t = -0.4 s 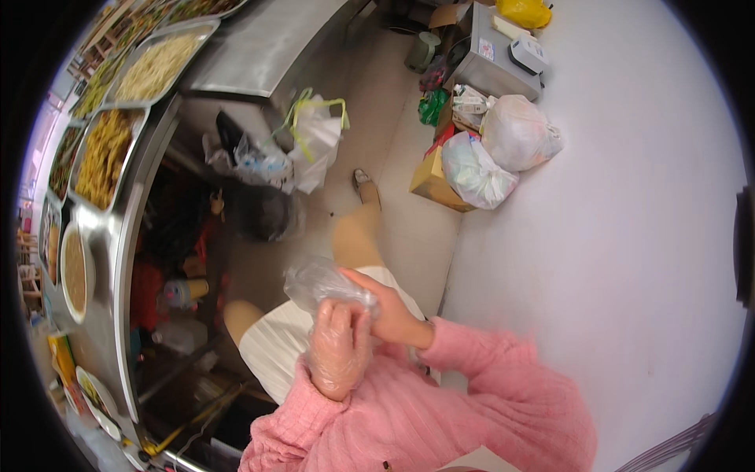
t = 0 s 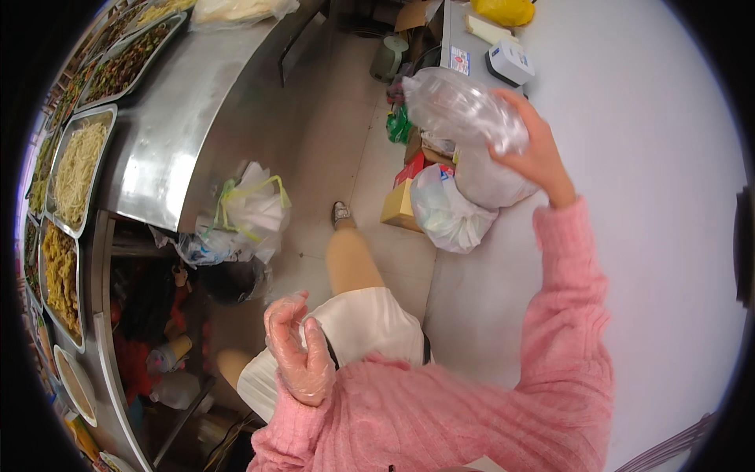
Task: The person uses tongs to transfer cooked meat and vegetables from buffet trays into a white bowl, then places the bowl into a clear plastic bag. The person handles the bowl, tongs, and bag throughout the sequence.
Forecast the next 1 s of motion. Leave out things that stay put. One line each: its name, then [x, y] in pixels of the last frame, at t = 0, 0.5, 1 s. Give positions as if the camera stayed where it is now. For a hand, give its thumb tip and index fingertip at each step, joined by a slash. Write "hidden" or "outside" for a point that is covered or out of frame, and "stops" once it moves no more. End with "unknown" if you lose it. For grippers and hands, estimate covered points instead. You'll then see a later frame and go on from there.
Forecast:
clear plastic bag of containers: [464, 111] [482, 101] [482, 106]
left hand: [311, 324]/[302, 303] [314, 280]/[308, 260] [287, 316]/[278, 302]
right hand: [496, 148]/[495, 96] [505, 93]/[507, 82] [496, 98]/[501, 90]

